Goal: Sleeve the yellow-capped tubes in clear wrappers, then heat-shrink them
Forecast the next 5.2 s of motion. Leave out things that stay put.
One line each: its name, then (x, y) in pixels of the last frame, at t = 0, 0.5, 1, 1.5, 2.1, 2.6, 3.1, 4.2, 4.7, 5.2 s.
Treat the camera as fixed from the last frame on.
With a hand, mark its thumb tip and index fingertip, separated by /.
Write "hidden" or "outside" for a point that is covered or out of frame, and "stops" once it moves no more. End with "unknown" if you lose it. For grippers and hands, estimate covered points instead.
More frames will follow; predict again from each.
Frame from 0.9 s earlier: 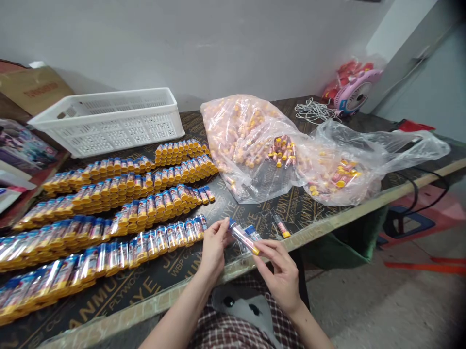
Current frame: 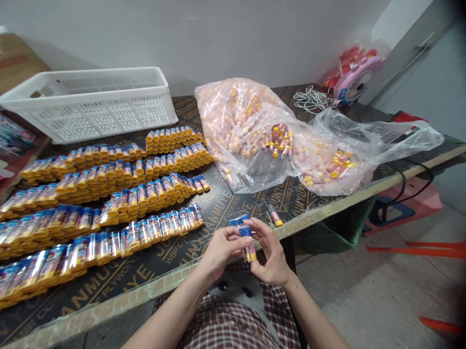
yellow-capped tube: (249, 248) (248, 247) (237, 193) (209, 181) stops
clear wrapper with blue band: (248, 241) (247, 241) (236, 191) (208, 180) stops
yellow-capped tube: (275, 216) (275, 216) (275, 216) (275, 216) (275, 216) (276, 214) (268, 207) (246, 235) (249, 243) (252, 247)
clear wrapper with blue band: hidden hidden hidden hidden (243, 231) (239, 228) (238, 227) (238, 225) (247, 235) (250, 240)
left hand: (253, 239)/(251, 236) (252, 239)/(248, 236) (243, 220)/(240, 215) (242, 226)/(238, 222) (238, 223)/(238, 223) (234, 220)/(238, 219) (235, 223)/(231, 220) (232, 212)/(229, 215) (250, 230)/(252, 233) (256, 236)/(254, 240)
right hand: (254, 259)/(253, 222) (252, 257)/(252, 220) (239, 205)/(234, 175) (214, 187)/(198, 171) (265, 198)/(266, 190) (274, 215)/(273, 202) (266, 209)/(267, 206) (255, 245)/(248, 235) (254, 252)/(256, 218) (256, 256)/(255, 222)

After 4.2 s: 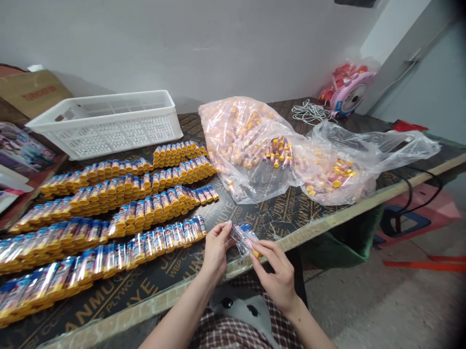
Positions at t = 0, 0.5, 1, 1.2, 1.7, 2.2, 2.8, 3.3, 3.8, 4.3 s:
yellow-capped tube: (249, 246) (252, 255) (255, 259) (257, 258) (235, 200) (212, 191) stops
clear wrapper with blue band: (241, 237) (250, 247) (254, 252) (254, 252) (234, 197) (212, 190) stops
yellow-capped tube: hidden hidden hidden hidden hidden hidden (231, 185) (238, 190) (260, 216) (259, 233)
clear wrapper with blue band: hidden hidden hidden hidden hidden hidden (243, 244) (242, 242) (236, 220) (234, 227)
left hand: (234, 223)/(232, 226) (252, 240)/(255, 244) (259, 247)/(257, 251) (258, 247)/(258, 251) (244, 233)/(239, 225) (240, 234)/(239, 230) (239, 234)/(240, 232) (240, 230)/(239, 231) (236, 216)/(234, 220) (228, 217)/(227, 225)
right hand: (258, 256)/(251, 246) (258, 264)/(258, 229) (260, 269)/(257, 233) (259, 269)/(256, 232) (239, 210)/(231, 183) (214, 198)/(200, 181) (240, 184)/(237, 183) (233, 185)/(234, 185) (267, 221)/(263, 215) (266, 245)/(263, 231)

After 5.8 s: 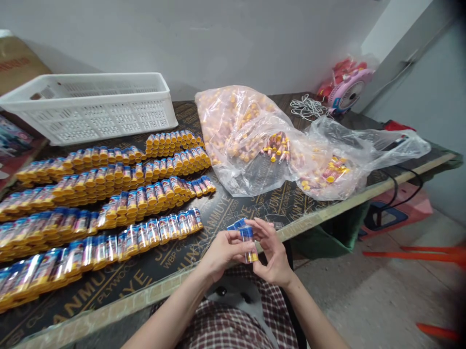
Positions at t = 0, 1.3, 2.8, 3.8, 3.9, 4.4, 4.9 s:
yellow-capped tube: (250, 248) (203, 183) (210, 184) stops
clear wrapper with blue band: (249, 242) (203, 182) (209, 183) stops
yellow-capped tube: hidden hidden (253, 229) (251, 247) (251, 248) (251, 248) (244, 211)
clear wrapper with blue band: hidden (240, 235) (232, 217) (249, 241) (250, 242) (250, 241) (243, 208)
left hand: (257, 247)/(255, 243) (234, 225)/(234, 225) (225, 210)/(223, 217) (257, 242)/(256, 246) (258, 243)/(256, 245) (257, 244)/(254, 245) (245, 232)/(243, 225)
right hand: (255, 259)/(256, 221) (205, 192)/(191, 171) (260, 244)/(257, 230) (256, 260)/(254, 222) (256, 260)/(255, 222) (255, 259)/(257, 220) (243, 224)/(235, 193)

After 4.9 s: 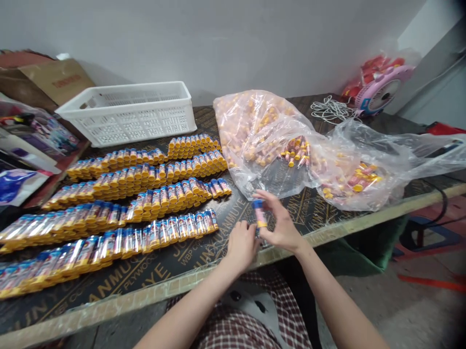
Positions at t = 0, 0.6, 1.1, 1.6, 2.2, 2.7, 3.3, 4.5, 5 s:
yellow-capped tube: (260, 216) (220, 216) stops
clear wrapper with blue band: (259, 213) (219, 215) stops
yellow-capped tube: hidden hidden hidden hidden (283, 205) (293, 217) (295, 233) (279, 264) (279, 265)
clear wrapper with blue band: hidden hidden hidden hidden (256, 242) (260, 240) (258, 230) (276, 256) (275, 258)
yellow-capped tube: hidden hidden hidden hidden (284, 193) (293, 202) (283, 203) stops
left hand: (260, 238)/(258, 231) (249, 233)/(251, 225) (251, 232)/(252, 233) (254, 228)/(253, 230) (250, 237)/(252, 237) (257, 235)/(257, 235) (259, 226)/(253, 228) (280, 251)/(279, 258) (283, 259)/(279, 257)
right hand: (260, 230)/(253, 197) (228, 218)/(216, 198) (264, 160)/(269, 153) unknown

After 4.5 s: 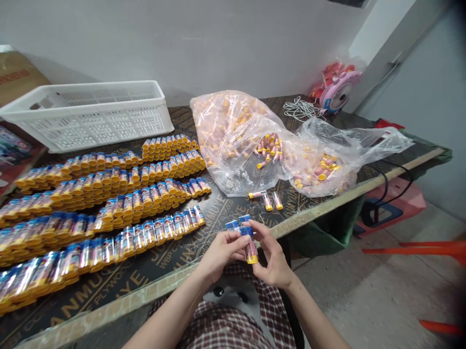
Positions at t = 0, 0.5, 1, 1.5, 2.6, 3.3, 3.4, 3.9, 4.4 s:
yellow-capped tube: (250, 249) (249, 250) (249, 249) (197, 215) stops
clear wrapper with blue band: (248, 243) (247, 244) (247, 244) (195, 211) stops
yellow-capped tube: (256, 194) (256, 194) (256, 194) (256, 194) (259, 195) (263, 220) (262, 220) (253, 226) (246, 237)
clear wrapper with blue band: hidden hidden hidden hidden (235, 229) (236, 217) (235, 216) (235, 218) (242, 231)
left hand: (252, 238)/(253, 245) (254, 245)/(252, 244) (254, 243)/(253, 244) (201, 209)/(195, 198) (228, 223)/(229, 225) (236, 218)/(230, 213) (233, 213)/(229, 214) (227, 209)/(226, 217) (243, 223)/(243, 221)
right hand: (255, 261)/(251, 223) (253, 261)/(252, 224) (252, 261)/(254, 222) (254, 240)/(263, 210) (257, 200)/(257, 184) (271, 233)/(270, 222) (270, 235)/(269, 224) (263, 241)/(260, 228) (255, 247)/(251, 228)

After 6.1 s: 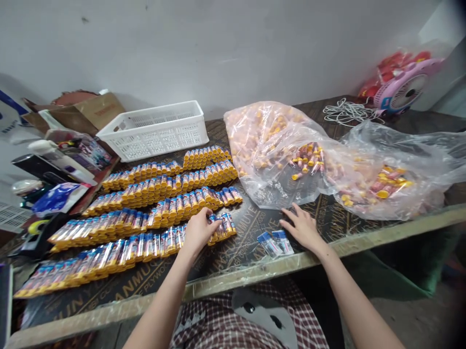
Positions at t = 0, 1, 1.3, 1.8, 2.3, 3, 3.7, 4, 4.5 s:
yellow-capped tube: hidden (289, 226) (286, 228) (309, 242) (296, 252) (289, 272) (282, 268) (221, 221) (207, 226)
clear wrapper with blue band: (268, 244) (270, 245) (269, 244) (270, 232) (274, 234) (288, 265) (281, 261) (218, 220) (206, 223)
yellow-capped tube: (300, 218) (300, 218) (300, 218) (300, 218) (300, 218) (300, 218) (300, 218) (300, 218) (287, 221)
left hand: (220, 220)/(213, 215) (264, 239)/(261, 241) (263, 240)/(262, 241) (271, 227)/(267, 228) (265, 221)/(264, 231) (296, 257)/(294, 261) (289, 254)/(284, 256) (229, 221)/(220, 216) (212, 219)/(203, 217)
right hand: (283, 219)/(284, 209) (300, 222)/(294, 217) (286, 229)/(285, 224) (312, 249)/(315, 242) (301, 268)/(299, 251) (294, 285)/(293, 244) (287, 280)/(293, 238) (290, 226)/(294, 211) (290, 226)/(285, 216)

